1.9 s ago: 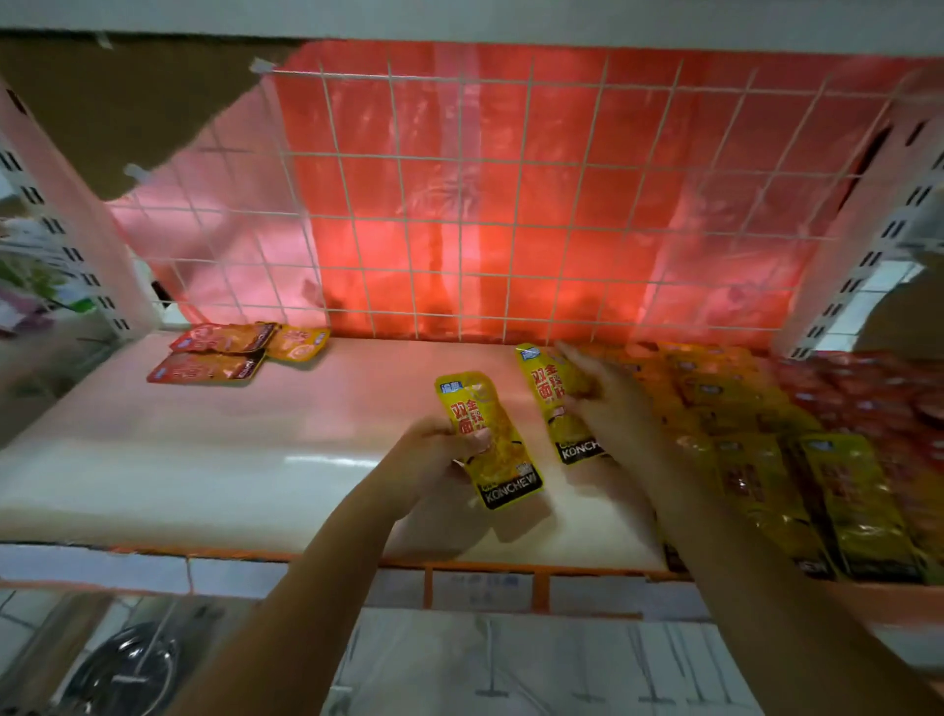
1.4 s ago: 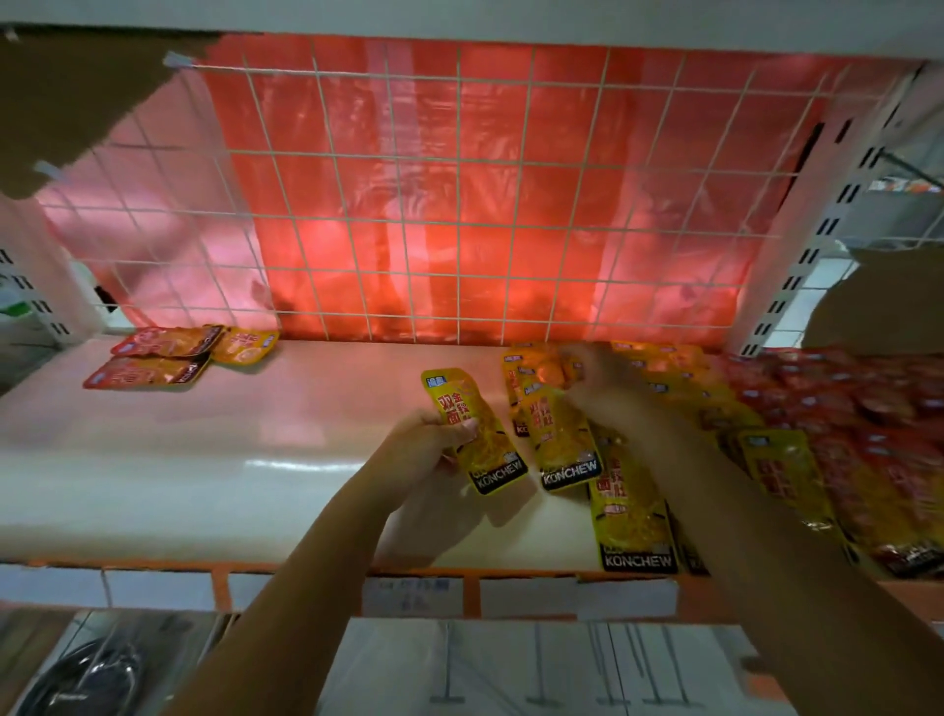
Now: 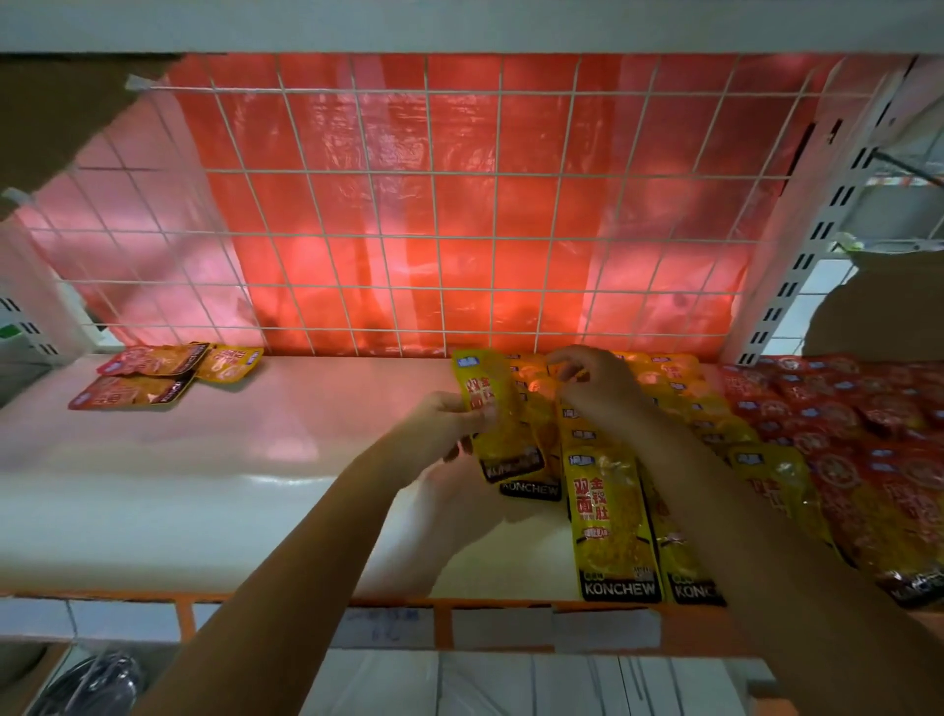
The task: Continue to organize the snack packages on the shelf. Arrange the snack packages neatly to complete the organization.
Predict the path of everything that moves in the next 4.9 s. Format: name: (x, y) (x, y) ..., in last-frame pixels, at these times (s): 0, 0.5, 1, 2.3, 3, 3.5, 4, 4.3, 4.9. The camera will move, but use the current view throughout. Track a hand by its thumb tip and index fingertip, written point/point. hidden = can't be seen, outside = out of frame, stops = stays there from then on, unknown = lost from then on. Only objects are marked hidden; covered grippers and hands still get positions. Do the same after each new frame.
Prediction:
yellow Konchew snack packet: (497, 415) (533, 477) (528, 486) stops
yellow snack packet with round logo: (229, 363) (229, 363) (229, 363) (231, 395) (328, 397) (610, 420) (871, 505) outside outside
red Konchew snack packet: (131, 391) (131, 391) (131, 391) (159, 412) (228, 427) (515, 439) (759, 488) (864, 490) (872, 523)
left hand: (494, 410)/(493, 429) (533, 473)/(508, 476) (393, 401)/(363, 397) (153, 421)/(101, 392) (214, 427)/(212, 393) (491, 416)/(496, 381) (728, 436)/(739, 389) (847, 441)/(831, 399) (862, 461)/(837, 427)
right hand: (544, 383)/(537, 357) (567, 402)/(556, 372) (437, 396)/(419, 366) (203, 418)/(246, 391) (317, 413)/(325, 385) (606, 440)/(610, 403) (867, 505)/(878, 483) outside outside

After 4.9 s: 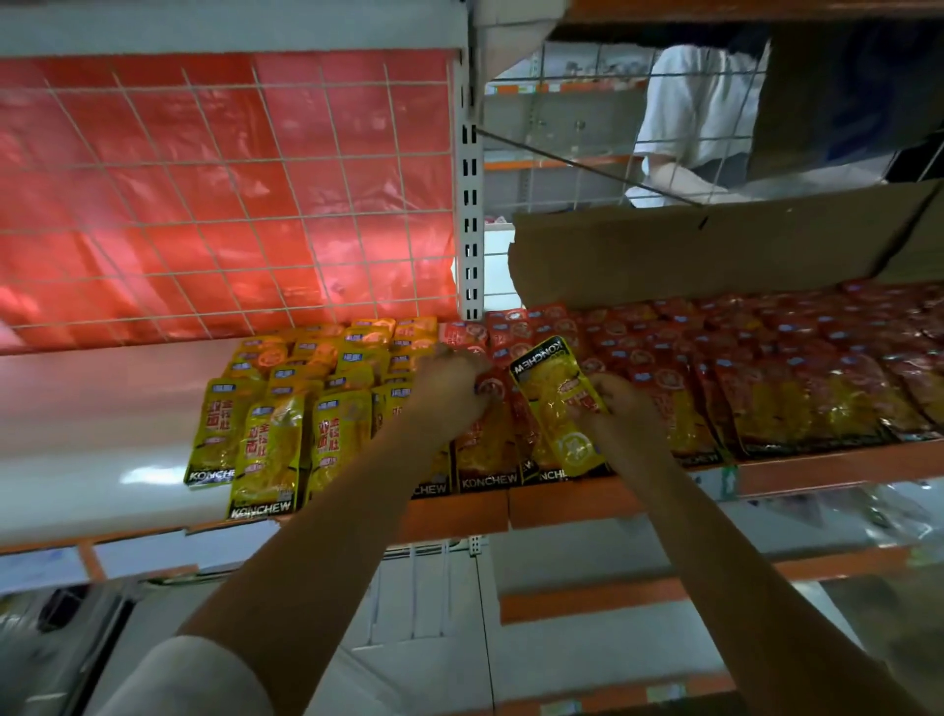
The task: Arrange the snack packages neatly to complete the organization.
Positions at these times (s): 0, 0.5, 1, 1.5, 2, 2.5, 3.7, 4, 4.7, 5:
yellow snack packet with round logo: (562, 406) (539, 411) (336, 431) (217, 437) stops
red Konchew snack packet: outside outside outside outside outside outside (19, 383) (205, 378) (517, 405) (570, 395)
left hand: (494, 384)/(490, 360) (442, 356)/(458, 329) (279, 457)/(279, 440) (192, 477)/(185, 455) (137, 446)/(113, 423) outside outside (163, 366)/(145, 349) (456, 413)/(460, 408) (478, 433)/(488, 420)
right hand: (562, 407)/(560, 391) (542, 410)/(534, 395) (375, 389)/(368, 371) (287, 392)/(276, 386) (209, 413)/(190, 407) outside (37, 381)/(56, 355) (186, 378)/(203, 377) (514, 399)/(526, 411) (561, 389)/(568, 383)

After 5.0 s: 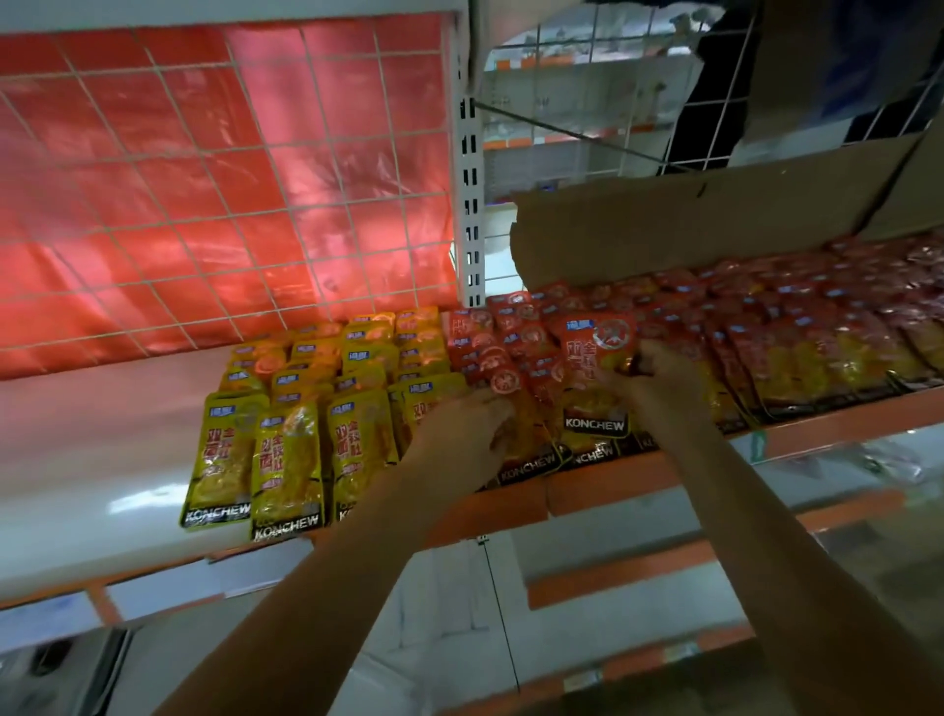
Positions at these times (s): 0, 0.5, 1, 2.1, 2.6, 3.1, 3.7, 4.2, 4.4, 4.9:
red Konchew snack packet: (597, 375) (550, 277) (531, 273) (518, 308) stops
left hand: (508, 423)/(514, 408) (525, 383)/(522, 364) (532, 384)/(529, 360) (544, 410)/(530, 373) (546, 409)/(531, 373) (427, 381)/(430, 365) (329, 493)/(318, 423) (325, 483)/(317, 421) (339, 473)/(338, 417) (521, 459)/(514, 425)
right hand: (590, 369)/(597, 362) (545, 280)/(563, 245) (532, 274)/(532, 252) (527, 307)/(531, 305) (529, 310)/(525, 297) (462, 344)/(449, 336) (400, 473)/(404, 407) (422, 462)/(403, 414) (435, 462)/(416, 435) (590, 429)/(571, 395)

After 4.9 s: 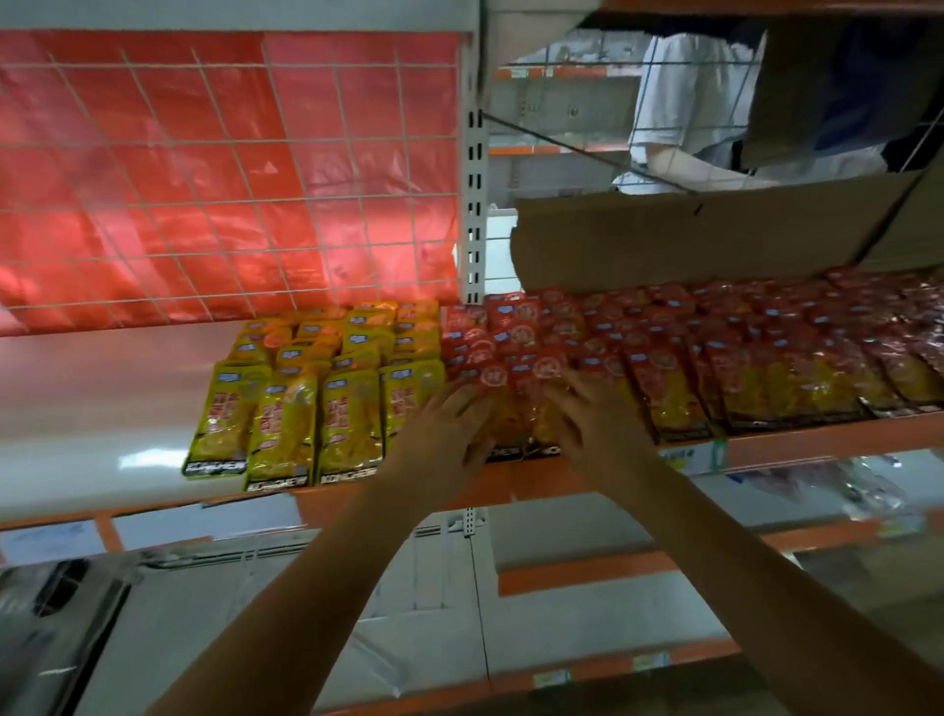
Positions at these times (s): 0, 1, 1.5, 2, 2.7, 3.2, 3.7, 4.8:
left hand: (490, 444)/(489, 413) (572, 409)/(559, 388) (713, 408)/(693, 391) (732, 417)/(711, 397) (766, 412)/(738, 400) (768, 405)/(737, 400) outside/(921, 387) outside
right hand: (559, 424)/(546, 392) (526, 323)/(526, 310) (758, 398)/(732, 362) (763, 406)/(738, 367) (798, 396)/(792, 347) (815, 392)/(799, 349) outside outside

